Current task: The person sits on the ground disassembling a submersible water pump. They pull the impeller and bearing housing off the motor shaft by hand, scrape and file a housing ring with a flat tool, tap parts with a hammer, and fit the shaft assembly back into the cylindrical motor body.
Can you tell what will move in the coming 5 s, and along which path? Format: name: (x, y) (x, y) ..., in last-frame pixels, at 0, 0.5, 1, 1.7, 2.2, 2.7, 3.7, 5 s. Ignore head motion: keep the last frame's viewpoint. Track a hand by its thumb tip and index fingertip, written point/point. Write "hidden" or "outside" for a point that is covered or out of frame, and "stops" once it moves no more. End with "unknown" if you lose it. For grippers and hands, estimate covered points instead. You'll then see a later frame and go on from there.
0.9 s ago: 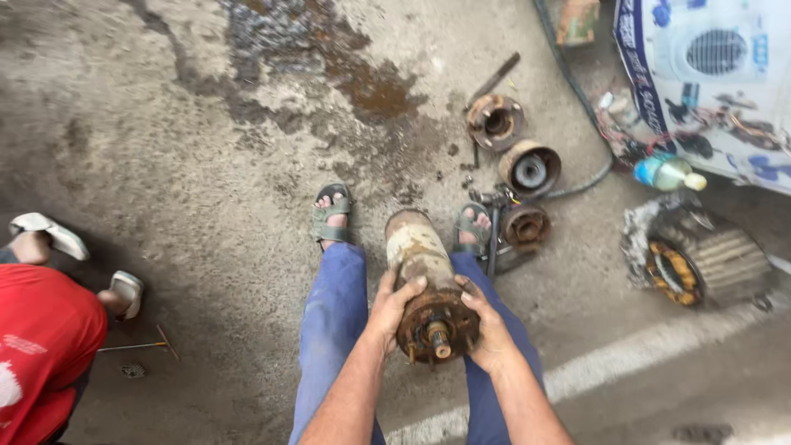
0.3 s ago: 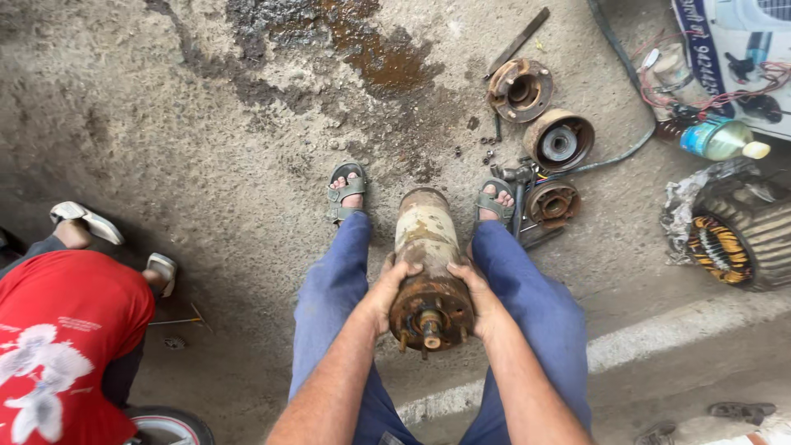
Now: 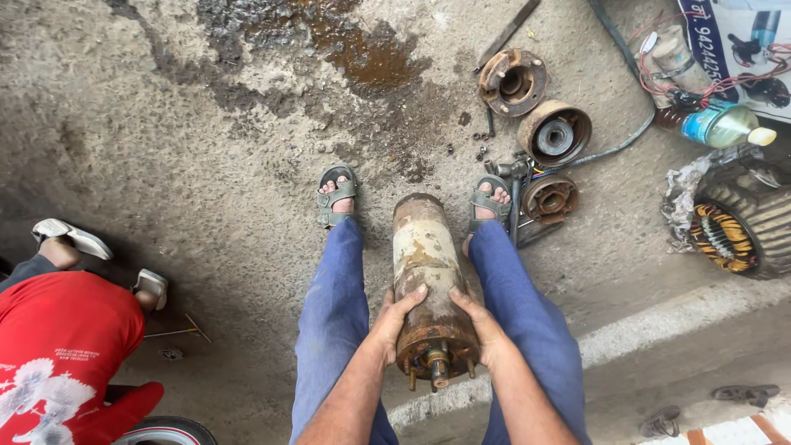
cylindrical pump motor body: (426, 266) (432, 304) (431, 299) (432, 297) (429, 294) (420, 297) (416, 269) (426, 268)
rusty round end flange with bolt holes: (438, 351) (442, 411) hidden hidden hidden hidden (423, 351) (434, 364)
left hand: (429, 276)/(406, 272) (425, 319)/(394, 309) (431, 319)/(396, 301) (433, 275)/(395, 268) (438, 269)/(392, 257) (429, 308)/(387, 285) (416, 259)/(380, 255) (420, 255)/(390, 248)
right hand: (454, 288)/(441, 288) (460, 331)/(461, 314) (458, 333)/(462, 318) (448, 300)/(449, 298) (442, 277)/(441, 280) (443, 314)/(442, 307) (441, 263)/(437, 265) (450, 269)/(447, 274)

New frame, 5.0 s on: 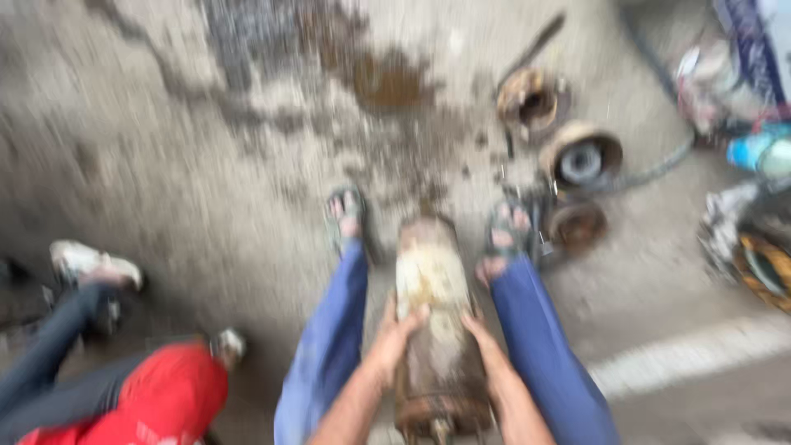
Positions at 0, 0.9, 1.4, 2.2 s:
cylindrical pump motor body: (436, 309) (403, 264) (391, 272) (361, 270)
rusty round end flange with bolt holes: (442, 418) (371, 346) (380, 371) outside
left hand: (428, 301)/(398, 285) (371, 244)/(384, 236) (340, 260)/(349, 275) (302, 287)/(329, 271)
right hand: (463, 310)/(460, 310) (414, 315)/(432, 290) (400, 387)/(419, 338) outside/(541, 413)

